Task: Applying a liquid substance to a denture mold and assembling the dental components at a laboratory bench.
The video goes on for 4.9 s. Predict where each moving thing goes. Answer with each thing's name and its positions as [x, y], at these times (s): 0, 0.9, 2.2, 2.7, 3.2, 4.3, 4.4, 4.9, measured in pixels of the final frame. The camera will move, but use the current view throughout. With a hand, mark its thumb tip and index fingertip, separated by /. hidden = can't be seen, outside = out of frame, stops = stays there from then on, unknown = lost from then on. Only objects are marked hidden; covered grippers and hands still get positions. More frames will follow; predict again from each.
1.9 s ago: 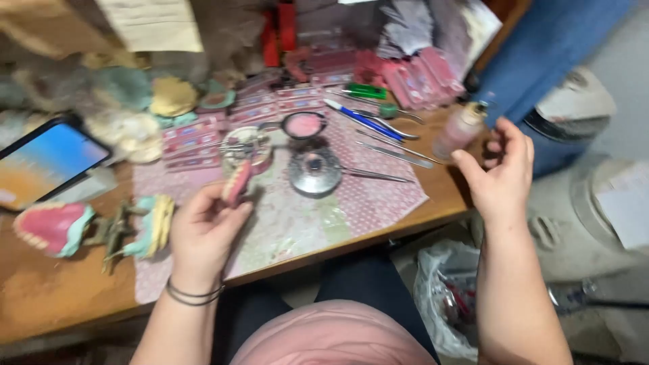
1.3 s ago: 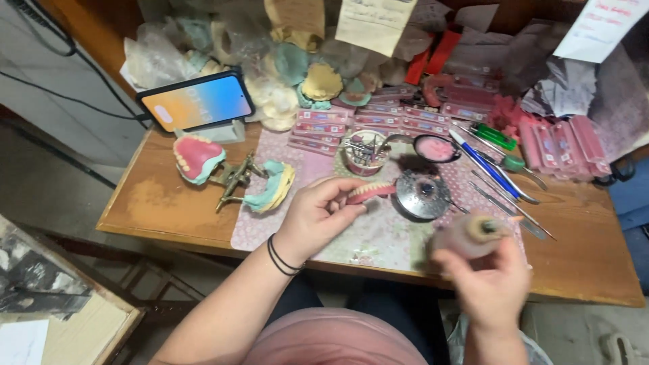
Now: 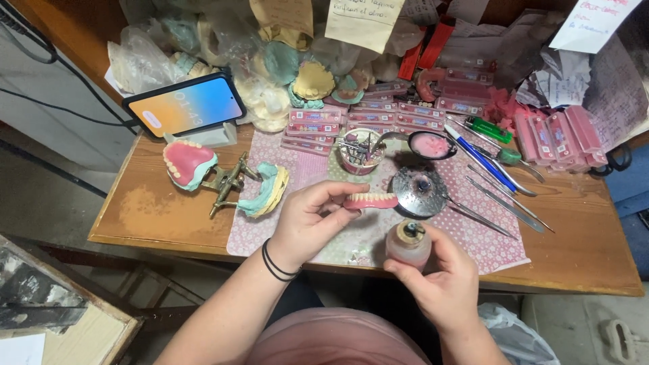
lower wax denture: [370, 201] [368, 209] [351, 215] [352, 229] [351, 227] [357, 196] stops
plastic torch bottle with pink liquid: [408, 246] [406, 248] [433, 239] [435, 239] [433, 240] [402, 244] [399, 241] [396, 244]
left hand: [353, 211]/[359, 192] [351, 213]/[356, 195] [335, 234]/[349, 217] [353, 220]/[364, 210] [350, 214]/[346, 210] [349, 197]/[335, 159] [348, 198]/[332, 160] [346, 191]/[330, 155]
right hand: [389, 263]/[411, 228] [389, 265]/[405, 231] [422, 258]/[434, 217] [423, 257]/[436, 217] [421, 257]/[434, 218] [381, 263]/[402, 230] stops

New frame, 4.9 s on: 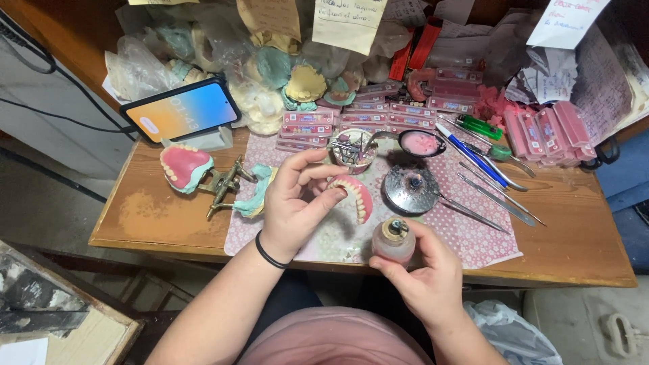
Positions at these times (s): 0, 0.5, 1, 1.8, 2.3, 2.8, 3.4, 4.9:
lower wax denture: [356, 195] [358, 191] [362, 194] [349, 227] [350, 222] [359, 221] [358, 221] [332, 223]
plastic torch bottle with pink liquid: [392, 242] [394, 248] [411, 249] [427, 238] [421, 244] [406, 257] [397, 257] [546, 213]
left hand: [341, 192]/[324, 157] [342, 189]/[325, 154] [348, 194]/[337, 162] [338, 265]/[356, 198] [349, 255]/[369, 181] [369, 264]/[366, 177] [369, 255]/[366, 185] [328, 270]/[318, 237]
right hand: [374, 260]/[397, 225] [374, 265]/[395, 231] [388, 270]/[412, 231] [411, 258]/[431, 218] [400, 263]/[423, 234] [384, 271]/[414, 236] [378, 280]/[397, 239] unknown

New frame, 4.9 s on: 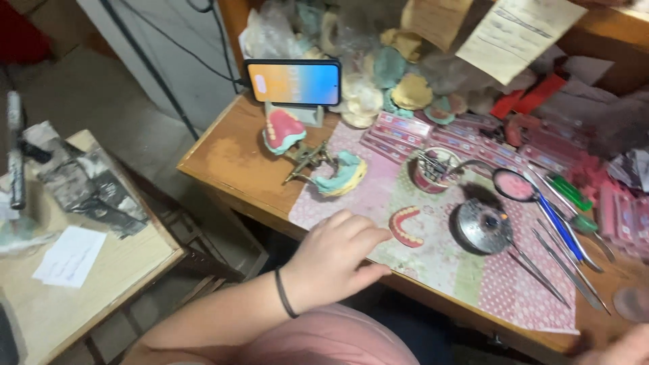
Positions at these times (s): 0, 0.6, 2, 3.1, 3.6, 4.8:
lower wax denture: [405, 225] [395, 218] [326, 196] [337, 198] [340, 199] [347, 203]
upper wax denture: [281, 127] [281, 127] [353, 128] [355, 127] [354, 125] [349, 144]
metal articulator with teal dental casts: [311, 162] [308, 160] [344, 163] [342, 161] [342, 159] [354, 168]
left hand: [386, 267]/[386, 233] [299, 144]/[267, 118] [349, 139]/[347, 104] [335, 199]/[324, 137] [335, 192]/[319, 125] [361, 150]/[362, 120]

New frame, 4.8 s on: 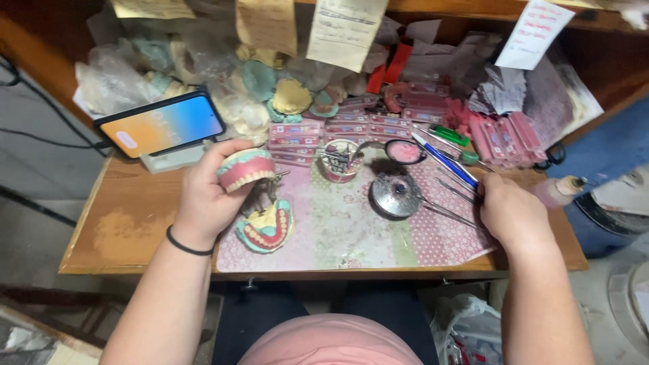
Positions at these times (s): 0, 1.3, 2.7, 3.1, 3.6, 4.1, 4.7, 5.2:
lower wax denture: [266, 235] [281, 231] [282, 231] [281, 231] [280, 230] [279, 229] [276, 233] [271, 228]
upper wax denture: [246, 173] [263, 188] [273, 202] [272, 203] [269, 195] [262, 180] [261, 194] [326, 220]
metal articulator with teal dental casts: [261, 196] [271, 203] [275, 211] [273, 211] [271, 208] [267, 202] [262, 208] [249, 195]
thin metal wax spatula: [469, 189] [336, 190] [308, 121] [317, 130] [346, 215] [333, 205] [324, 202] [318, 200]
left hand: [261, 175]/[249, 145] [255, 184]/[258, 154] [263, 189]/[259, 164] [256, 185]/[256, 164] [255, 184]/[256, 158] [249, 187]/[253, 151] [260, 191]/[248, 146] [247, 174]/[228, 138]
right hand: [492, 201]/[489, 193] [285, 186]/[300, 184] [261, 184]/[269, 181] [268, 186]/[277, 178] [281, 207]/[291, 210] [346, 235]/[352, 225] [275, 185]/[265, 168] [335, 213]/[345, 192]

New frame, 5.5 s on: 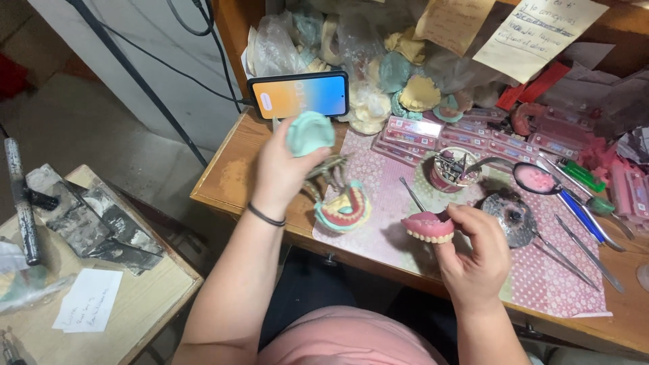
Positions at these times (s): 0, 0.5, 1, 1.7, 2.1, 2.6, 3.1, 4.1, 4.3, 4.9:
lower wax denture: [345, 211] [298, 181] [303, 179] [303, 179] [303, 179] [303, 179] hidden hidden hidden hidden
upper wax denture: [428, 228] [426, 229] [442, 234] [502, 252] [523, 266] [623, 335] outside outside outside outside
metal articulator with teal dental casts: [327, 172] [275, 168] [286, 172] [286, 172] [286, 172] [286, 172] hidden hidden hidden hidden
flat metal scalpel: [589, 253] [589, 253] [589, 253] [580, 245] [574, 241] outside outside outside outside outside
left hand: [331, 151]/[303, 119] [269, 151]/[234, 133] [291, 171]/[265, 141] [508, 295]/[511, 219] [522, 301]/[530, 232] outside/[644, 307] outside outside outside outside
right hand: [440, 225]/[451, 211] [436, 225]/[446, 215] [448, 232]/[460, 224] [554, 266]/[592, 238] [589, 260]/[591, 248] outside outside outside outside outside

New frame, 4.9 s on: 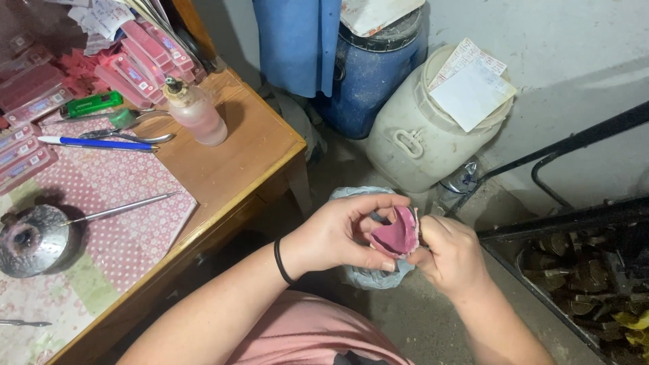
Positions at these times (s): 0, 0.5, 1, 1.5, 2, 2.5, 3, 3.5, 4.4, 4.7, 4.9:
upper wax denture: [396, 233] [391, 227] [389, 227] [386, 231] [382, 228] [385, 232] [381, 231] [376, 222] [378, 227] stops
flat metal scalpel: [419, 229] [417, 223] [410, 229] [405, 233] [398, 232] [402, 236] [400, 237] [395, 238] [417, 233] [409, 232] [402, 235]
left hand: [392, 272]/[405, 206] [391, 265]/[399, 197] [390, 267]/[393, 198] [393, 272]/[383, 198] [386, 264]/[378, 196] [388, 271]/[380, 200] [392, 270]/[378, 200] [388, 260]/[373, 196] [395, 263]/[375, 203] [395, 273]/[381, 210] [395, 274]/[379, 208]
right hand: [406, 263]/[426, 246] [402, 244]/[410, 247] [404, 247]/[421, 250] [400, 255]/[417, 249] [396, 238]/[403, 247] [405, 232]/[407, 250] [392, 254]/[407, 248] [395, 234]/[398, 253] [414, 228]/[404, 231] [401, 246]/[409, 233] [392, 256]/[412, 240]

